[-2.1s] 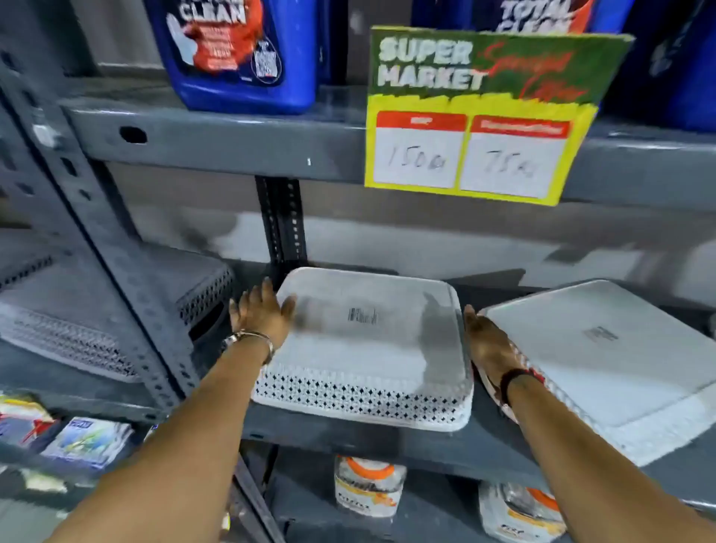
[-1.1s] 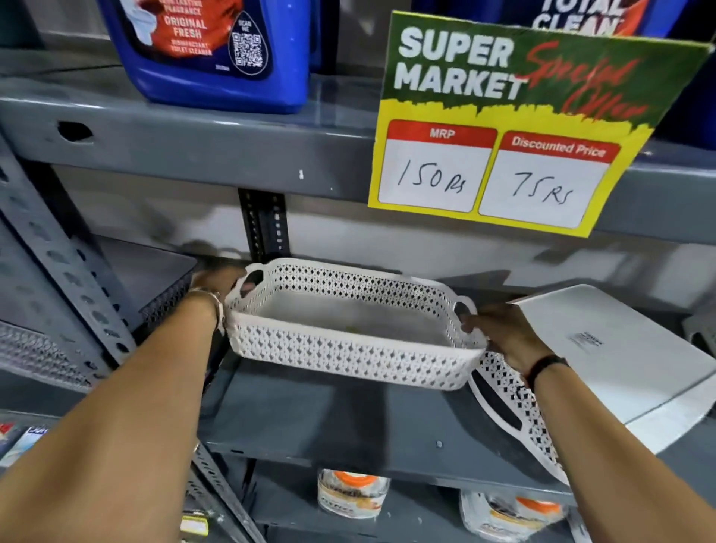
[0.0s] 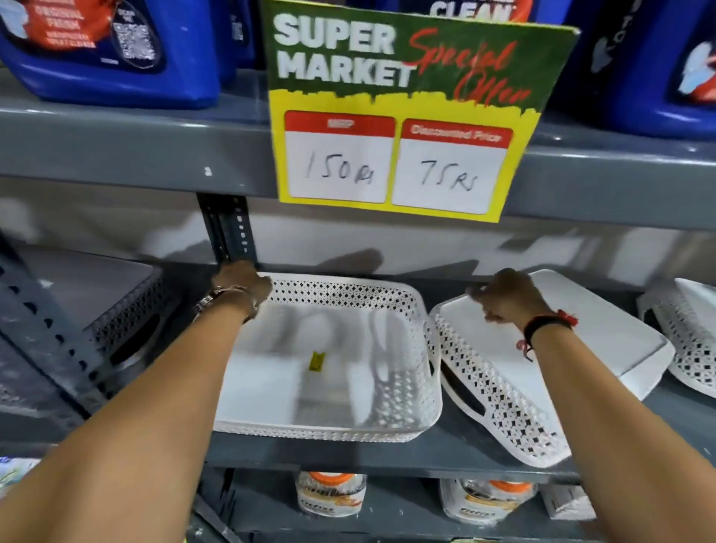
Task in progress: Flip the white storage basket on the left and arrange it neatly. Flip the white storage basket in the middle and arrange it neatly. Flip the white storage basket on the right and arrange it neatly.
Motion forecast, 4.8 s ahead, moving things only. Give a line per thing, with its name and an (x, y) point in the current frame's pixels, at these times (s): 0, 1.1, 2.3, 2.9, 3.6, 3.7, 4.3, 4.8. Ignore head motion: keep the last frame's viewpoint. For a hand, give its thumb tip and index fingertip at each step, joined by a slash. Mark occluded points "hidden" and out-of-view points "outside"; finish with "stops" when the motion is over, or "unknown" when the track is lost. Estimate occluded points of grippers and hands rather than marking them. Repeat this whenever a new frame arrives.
white perforated storage basket: (319, 358) (369, 351) stops
white perforated storage basket: (554, 358) (595, 297) (549, 369) (552, 371) (536, 365) stops
white perforated storage basket: (688, 330) (688, 330) (688, 330) (688, 330) outside outside outside outside
left hand: (272, 277)/(257, 278) (469, 242)/(486, 277) (454, 326)/(436, 323) (556, 299)/(543, 274) (703, 295)/(674, 298) (702, 292)/(671, 297) (699, 291)/outside (684, 344)/(697, 350)
right hand: (478, 284)/(491, 306) (715, 261)/(653, 266) (660, 339)/(647, 353) outside outside outside outside outside

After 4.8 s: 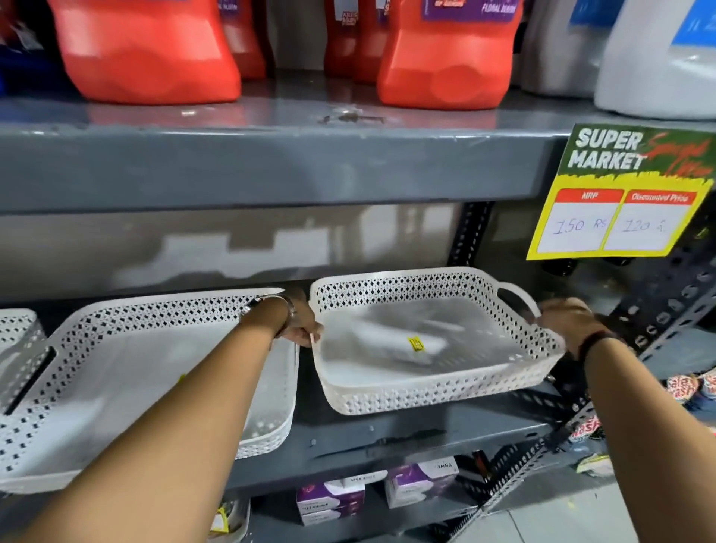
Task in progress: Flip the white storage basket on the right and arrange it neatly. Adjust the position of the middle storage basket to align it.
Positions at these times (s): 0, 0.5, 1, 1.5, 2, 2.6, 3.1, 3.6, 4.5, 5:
white perforated storage basket: (157, 381) (157, 381) (186, 381) (197, 380) (202, 373) (210, 350) (206, 372) (202, 385) stops
left hand: (314, 328)/(316, 333) (313, 331)/(308, 326) (100, 336)/(78, 297) (34, 348)/(28, 344) (36, 354)/(48, 326) (53, 337)/(66, 309) (37, 363)/(50, 327) (18, 380)/(36, 340) (21, 374)/(46, 347) (23, 366)/(40, 340)
right hand: (529, 323)/(529, 320) (521, 325)/(535, 333) (278, 324)/(303, 294) (296, 325)/(307, 299) (303, 329)/(301, 298) (302, 311)/(301, 283) (304, 333)/(302, 301) (307, 342)/(303, 310) stops

